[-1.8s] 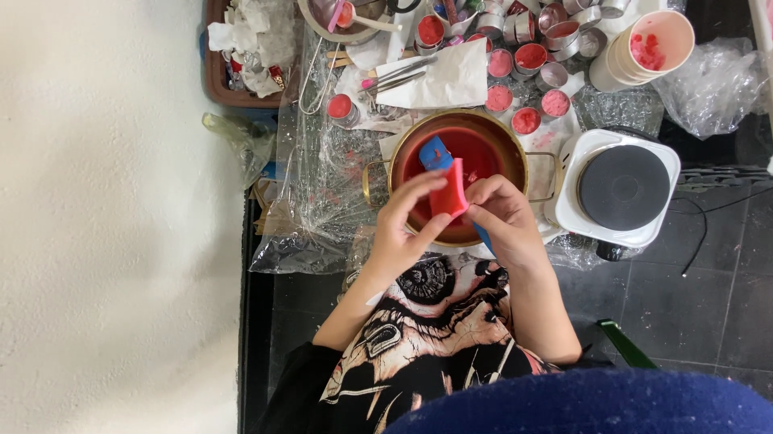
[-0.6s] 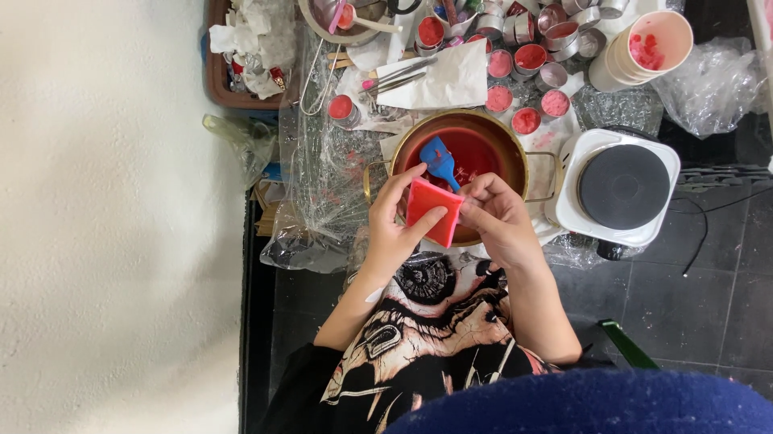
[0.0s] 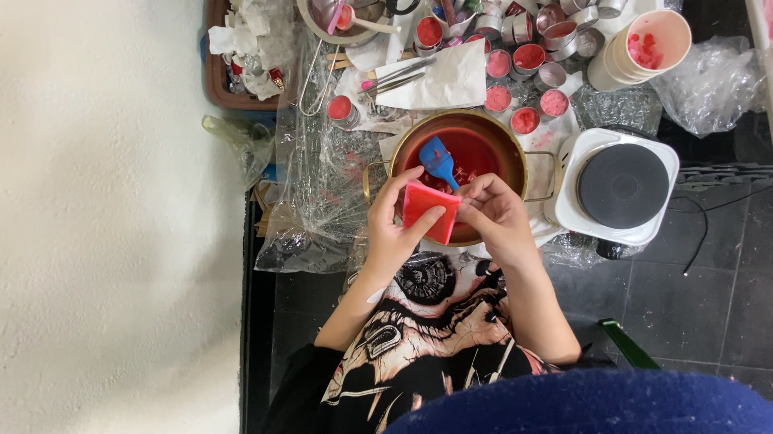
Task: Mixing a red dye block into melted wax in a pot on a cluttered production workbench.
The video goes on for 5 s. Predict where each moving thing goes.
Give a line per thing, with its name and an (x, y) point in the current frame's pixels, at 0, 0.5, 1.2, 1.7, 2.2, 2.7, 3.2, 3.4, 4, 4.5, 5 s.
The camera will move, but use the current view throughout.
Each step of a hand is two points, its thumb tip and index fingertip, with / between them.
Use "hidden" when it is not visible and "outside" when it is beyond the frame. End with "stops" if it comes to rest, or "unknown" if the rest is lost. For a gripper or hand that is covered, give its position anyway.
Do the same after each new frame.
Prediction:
pink square mold with red wax: (430, 212) (432, 210) (344, 188) (333, 196) (344, 186) stops
blue silicone spatula: (455, 187) (455, 187) (455, 187) (460, 189) (511, 194) (510, 199) (490, 208) (514, 190) (511, 211) (499, 187) (512, 209)
left hand: (442, 209)/(420, 169) (443, 207)/(420, 167) (332, 179)/(327, 174) (329, 174)/(323, 161) (349, 167)/(352, 155) (401, 192)/(377, 160) (390, 188)/(377, 180) (374, 184)/(378, 174) (387, 187)/(378, 181) (387, 187)/(375, 184) (388, 188)/(375, 188)
right hand: (461, 206)/(471, 196) (463, 204)/(478, 196) (482, 239)/(494, 204) (490, 215)/(495, 192) (549, 190)/(539, 197) (538, 192)/(523, 200) (500, 202)/(487, 210) (532, 186)/(512, 194) (523, 198)/(507, 209) (491, 202)/(491, 201) (521, 192)/(507, 211)

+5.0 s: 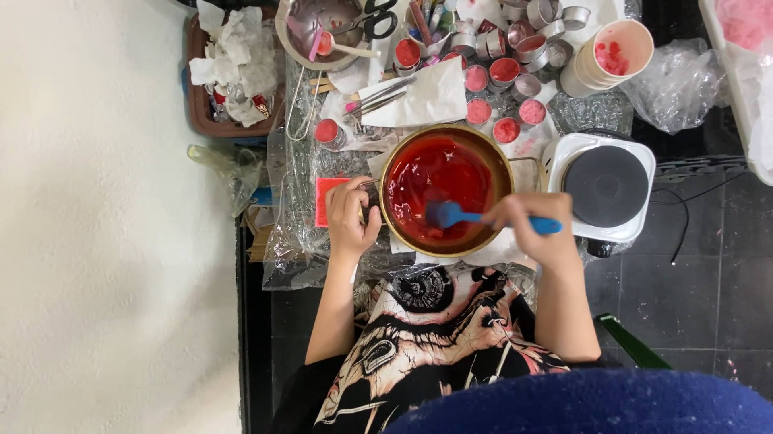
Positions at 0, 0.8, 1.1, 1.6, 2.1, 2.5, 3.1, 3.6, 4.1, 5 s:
blue silicone spatula: (490, 219) (491, 195) (499, 195) (497, 218) (505, 199) (506, 214) (541, 220) (477, 227) (520, 244) (446, 238)
right hand: (506, 198)/(494, 218) (496, 190)/(489, 193) (514, 179)/(498, 192) (518, 198)/(504, 221) (515, 192)/(502, 200) (521, 199)/(511, 220) (551, 213)/(543, 216) (492, 219)/(492, 228) (532, 247)/(529, 253) (440, 257)/(451, 248)

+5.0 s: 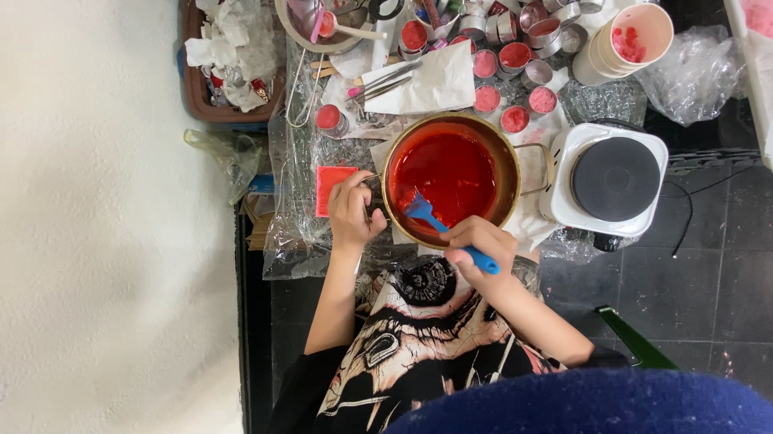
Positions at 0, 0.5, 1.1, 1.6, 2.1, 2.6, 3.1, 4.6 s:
blue silicone spatula: (449, 234) (477, 188) (458, 220) (459, 202) (491, 209) (488, 200) (491, 199) (517, 202)
right hand: (444, 253)/(455, 243) (498, 189)/(486, 193) (488, 225)/(459, 227) (483, 208)/(457, 209) (510, 228)/(490, 222) (490, 227)/(496, 209) (503, 226)/(496, 205) (561, 186)/(533, 217)

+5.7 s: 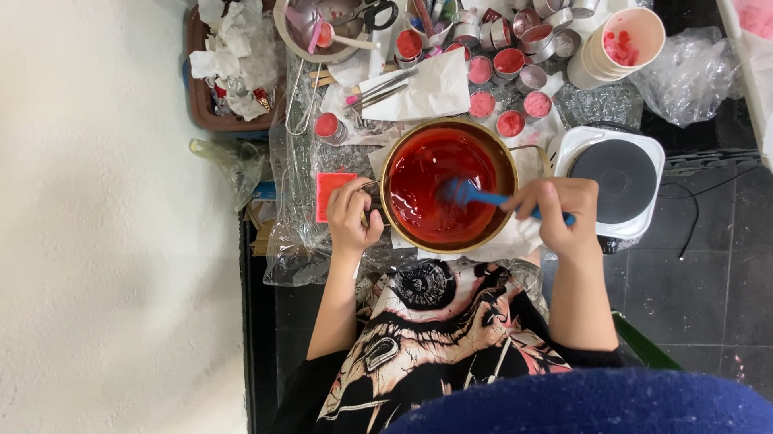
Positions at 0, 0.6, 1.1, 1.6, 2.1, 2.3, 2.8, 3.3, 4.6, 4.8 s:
blue silicone spatula: (507, 203) (507, 196) (506, 209) (494, 213) (487, 202) (501, 191) (514, 190) (517, 200) (489, 203) (484, 206)
right hand: (545, 180)/(522, 214) (537, 175)/(514, 203) (540, 186)/(525, 215) (523, 188)/(510, 218) (508, 189)/(501, 212) (530, 174)/(512, 203) (552, 169)/(529, 201) (554, 174)/(535, 208) (517, 172)/(508, 211) (504, 182)/(494, 210)

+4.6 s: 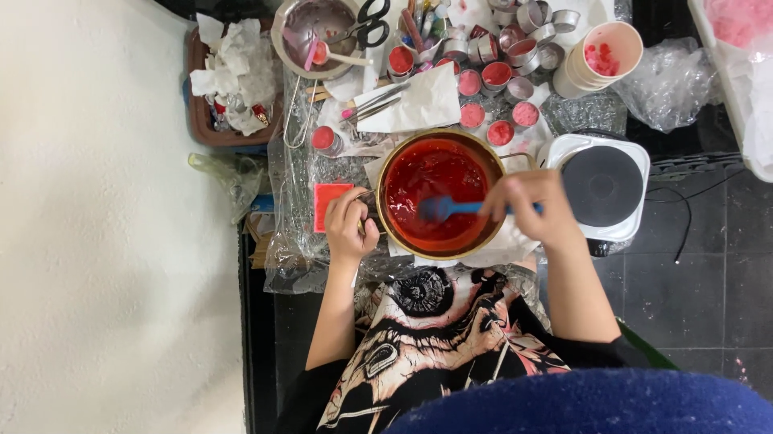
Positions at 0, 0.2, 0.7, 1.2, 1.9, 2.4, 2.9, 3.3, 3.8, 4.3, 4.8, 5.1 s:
blue silicone spatula: (482, 209) (477, 211) (479, 207) (494, 189) (477, 208) (480, 210) (484, 183) (450, 170) (465, 177) (473, 196) (464, 190) (460, 186)
right hand: (508, 178)/(500, 215) (496, 187)/(487, 215) (501, 193)/(494, 216) (518, 176)/(505, 201) (508, 191)/(494, 217) (511, 191)/(498, 220) (498, 154)/(495, 183) (436, 144)/(448, 168) (453, 151)/(469, 172) (458, 182)/(477, 194) (443, 168)/(463, 168) (439, 158)/(456, 166)

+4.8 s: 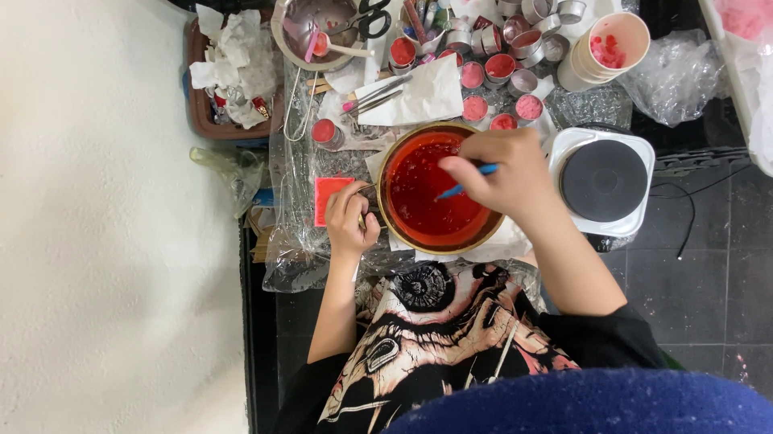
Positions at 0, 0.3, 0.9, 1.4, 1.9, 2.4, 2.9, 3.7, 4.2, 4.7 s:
blue silicone spatula: (465, 184) (461, 181) (498, 192) (474, 200) (498, 219) (487, 201) (480, 190) (483, 200) (477, 192) (481, 187)
right hand: (444, 162)/(464, 163) (440, 152)/(457, 160) (488, 186)/(501, 187) (478, 205)/(483, 204) (522, 213)/(512, 228) (507, 187)/(502, 208) (497, 179)/(491, 193) (511, 182)/(496, 207) (502, 178)/(494, 200) (503, 168)/(492, 189)

